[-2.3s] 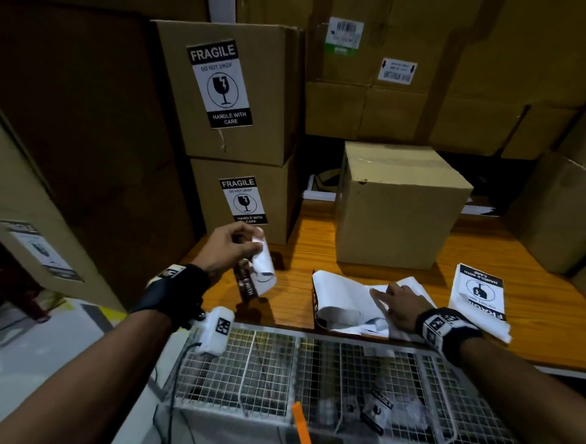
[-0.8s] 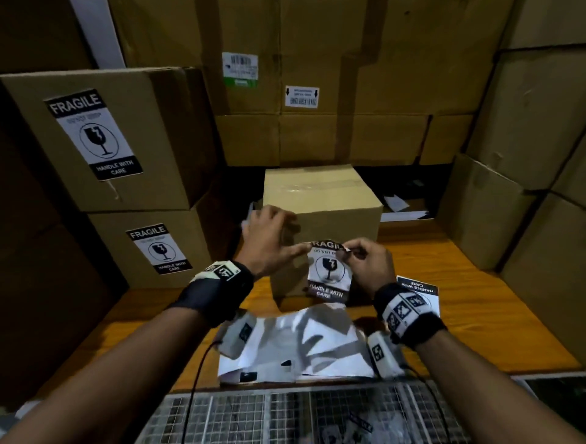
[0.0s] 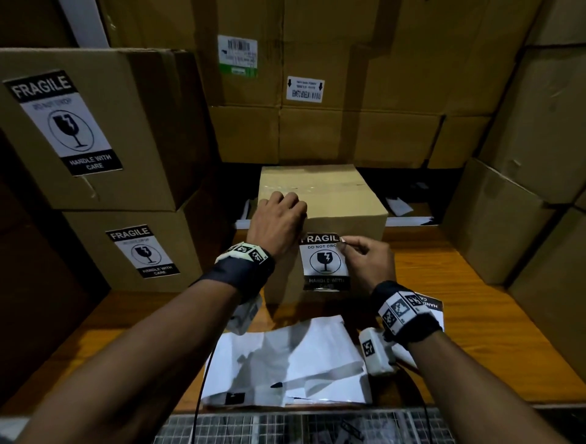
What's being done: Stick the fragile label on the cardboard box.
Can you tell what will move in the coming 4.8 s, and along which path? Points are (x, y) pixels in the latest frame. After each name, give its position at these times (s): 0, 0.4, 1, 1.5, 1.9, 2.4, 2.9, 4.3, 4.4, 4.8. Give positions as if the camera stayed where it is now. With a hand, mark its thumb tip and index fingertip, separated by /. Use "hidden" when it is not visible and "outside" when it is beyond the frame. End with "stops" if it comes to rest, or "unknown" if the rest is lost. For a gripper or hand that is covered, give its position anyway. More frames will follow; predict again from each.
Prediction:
left hand: (301, 229)/(299, 212) (304, 228)/(300, 210) (302, 223)/(300, 210) (301, 224)/(300, 212) (306, 223)/(303, 207) (305, 222)/(305, 206) stops
right hand: (340, 243)/(342, 239) (331, 247)/(352, 221) (339, 230)/(343, 212) (350, 230)/(344, 213) (327, 257)/(324, 242) (323, 282)/(317, 272) (306, 259)/(307, 255) (342, 259)/(361, 246) (351, 247)/(365, 236) (346, 224)/(363, 213)

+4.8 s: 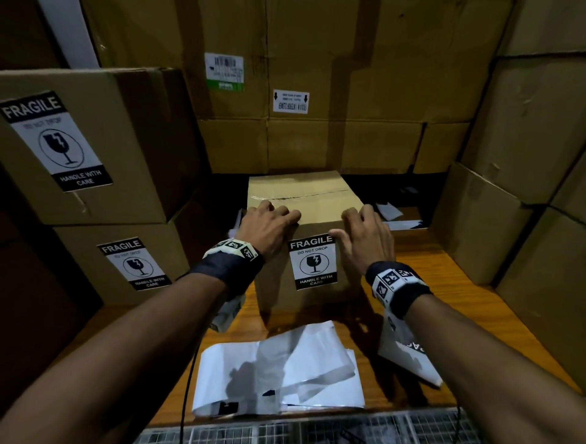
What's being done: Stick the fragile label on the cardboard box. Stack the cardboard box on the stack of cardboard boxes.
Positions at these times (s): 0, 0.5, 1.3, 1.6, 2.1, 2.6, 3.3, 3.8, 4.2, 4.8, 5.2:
taped cardboard box: (308, 239) (305, 239) (270, 22) outside outside outside outside outside stops
left hand: (295, 225)/(293, 214) (275, 258)/(272, 219) outside outside outside outside (13, 67)/outside (211, 113)/(197, 58) outside/(585, 64) unknown
right hand: (334, 230)/(349, 219) (331, 250)/(335, 213) outside outside outside outside (98, 20)/outside (256, 64)/(257, 47) outside unknown

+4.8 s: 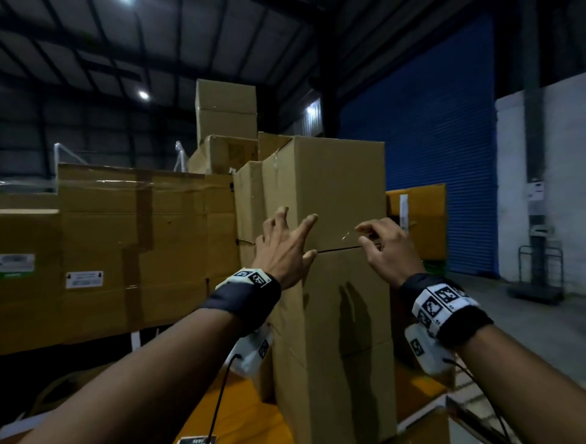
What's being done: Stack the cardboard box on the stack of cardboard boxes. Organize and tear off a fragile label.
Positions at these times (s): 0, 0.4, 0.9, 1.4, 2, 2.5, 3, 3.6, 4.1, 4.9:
cardboard box with split top seam: (325, 195) (327, 195) (326, 190) (211, 187) (69, 350) (41, 405) (38, 408) (31, 416) stops
left hand: (316, 252)/(313, 214) (314, 240)/(311, 205) (305, 246)/(305, 213) (172, 266)/(155, 228) (9, 443)/(1, 396) outside outside outside outside outside
right hand: (361, 237)/(356, 230) (359, 235)/(366, 202) (357, 230)/(366, 197) (262, 246)/(263, 199) (124, 394)/(121, 342) (107, 443)/(104, 399) outside/(108, 432) outside outside outside

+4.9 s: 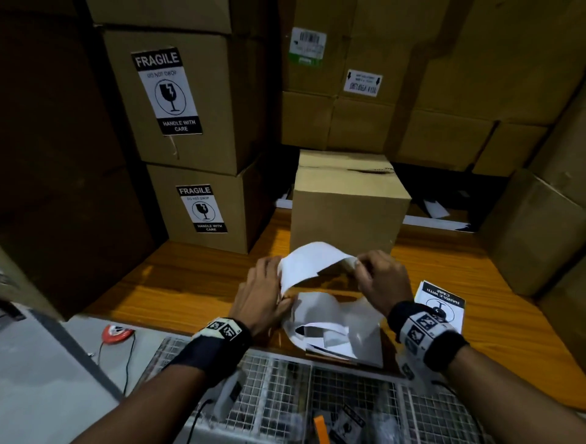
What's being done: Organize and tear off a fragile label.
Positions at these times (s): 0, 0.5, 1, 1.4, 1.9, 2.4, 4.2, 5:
strip of fragile labels: (325, 302) (352, 304) (349, 319) (352, 322) (355, 330) (348, 334) (343, 330) (347, 335)
left hand: (298, 296)/(279, 256) (304, 310)/(303, 276) (319, 324)/(322, 313) (338, 339)/(325, 322) (319, 328)/(323, 328) (343, 314)/(341, 305) (318, 308)/(331, 300) (342, 327)/(350, 319)
right hand: (359, 263)/(360, 266) (409, 286)/(408, 277) (382, 328)/(372, 311) (399, 345)/(388, 333) (389, 347)/(397, 353) (370, 327)/(355, 311) (357, 327)/(355, 320) (354, 336)/(358, 326)

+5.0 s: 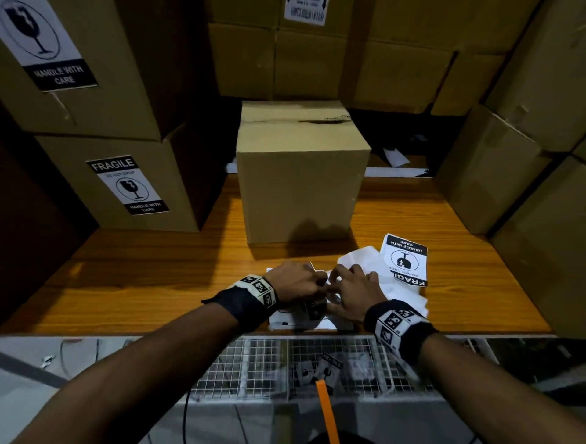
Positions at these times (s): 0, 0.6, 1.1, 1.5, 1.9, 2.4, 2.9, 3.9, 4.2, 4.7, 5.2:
strip of fragile labels: (316, 302) (311, 296) (311, 297) (316, 294) (320, 290) (327, 291) (328, 293) (326, 290) (328, 292) (314, 289) (310, 292)
left hand: (309, 297)/(317, 286) (278, 274)/(281, 276) (282, 256)/(277, 273) (281, 260)/(275, 260) (277, 264)/(277, 247) (281, 242)/(297, 268) (288, 270)/(288, 275) (229, 266)/(228, 267) (236, 261)/(235, 265) (247, 257)/(245, 264) (221, 282)/(218, 287)
right hand: (322, 303)/(326, 291) (322, 306)/(325, 284) (327, 301)/(327, 289) (337, 307)/(339, 292) (352, 312)/(347, 297) (366, 324)/(360, 296) (364, 326)/(352, 301) (365, 304)/(357, 289) (371, 317)/(374, 312) (311, 320)/(300, 300) (304, 333)/(295, 319)

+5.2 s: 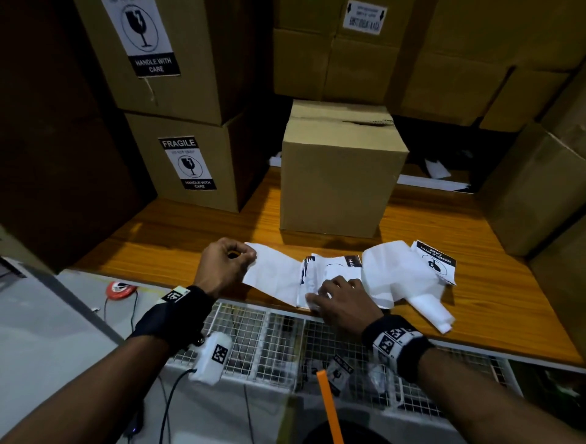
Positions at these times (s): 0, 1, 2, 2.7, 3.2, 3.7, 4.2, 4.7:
strip of fragile labels: (331, 276) (346, 274) (388, 276) (388, 281) (385, 286) (381, 288) (380, 289) (375, 284)
second fragile label: hidden hidden (419, 261) (415, 281) (416, 278) (416, 276) (413, 277) (412, 288)
left hand: (253, 253)/(251, 257) (338, 209)/(335, 230) (355, 282)/(355, 258) (380, 311)/(379, 299) (375, 273)/(375, 259) (376, 265)/(379, 263) (374, 264)/(371, 266) (374, 263)/(369, 263)
right hand: (320, 314)/(314, 301) (317, 296)/(328, 261) (432, 282)/(437, 279) (442, 266)/(449, 261) (435, 262)/(438, 262) (442, 278)/(433, 268) (440, 286)/(428, 280) (441, 302)/(429, 291)

